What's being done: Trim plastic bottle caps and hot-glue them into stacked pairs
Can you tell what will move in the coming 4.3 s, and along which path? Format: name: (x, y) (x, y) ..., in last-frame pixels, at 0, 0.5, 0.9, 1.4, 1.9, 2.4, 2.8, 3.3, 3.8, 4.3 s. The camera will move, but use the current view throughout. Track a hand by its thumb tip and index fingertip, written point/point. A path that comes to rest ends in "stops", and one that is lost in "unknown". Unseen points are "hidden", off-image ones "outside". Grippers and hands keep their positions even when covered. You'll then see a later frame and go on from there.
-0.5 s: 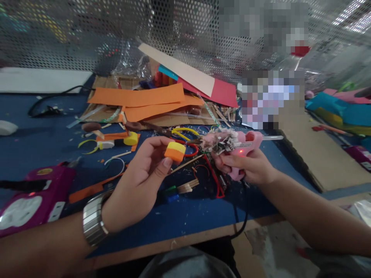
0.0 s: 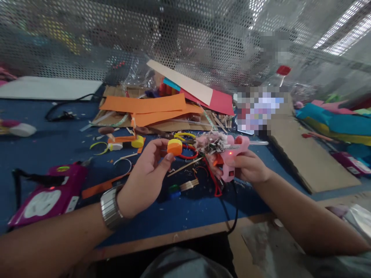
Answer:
pink hot glue gun: (227, 148) (247, 136) (263, 152) (260, 154) (257, 156) stops
yellow and orange bottle cap pair: (174, 147) (174, 149) (175, 149) (177, 151) (179, 152) (184, 155) (185, 158) (188, 163) (202, 147) (204, 141)
wooden stick frame with blue and green caps: (183, 188) (183, 188) (183, 188) (183, 188) (183, 188) (183, 188) (183, 188) (183, 188) (183, 188) (182, 176)
left hand: (174, 151)/(170, 146) (177, 153)/(171, 147) (178, 154)/(171, 147) (178, 155)/(175, 149) (180, 156)/(177, 149) (187, 161)/(184, 152) (188, 162)/(189, 154) (187, 166)/(195, 161) (194, 198)/(186, 166) (185, 176)/(185, 173)
right hand: (227, 162)/(214, 163) (246, 150)/(242, 137) (259, 163)/(255, 147) (262, 165)/(261, 151) (262, 162)/(261, 153) (204, 169)/(197, 152) (184, 172)/(188, 156) (184, 179)/(186, 153) (193, 162)/(203, 142) (204, 141)/(205, 135)

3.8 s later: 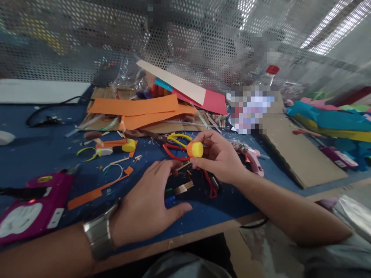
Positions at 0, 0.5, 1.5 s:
wooden stick frame with blue and green caps: (178, 191) (176, 180) (163, 165)
left hand: (189, 202)/(181, 169) (180, 179)/(179, 177) (169, 159)/(170, 151)
right hand: (187, 166)/(196, 144) (198, 144)/(199, 137) (196, 160)/(195, 148)

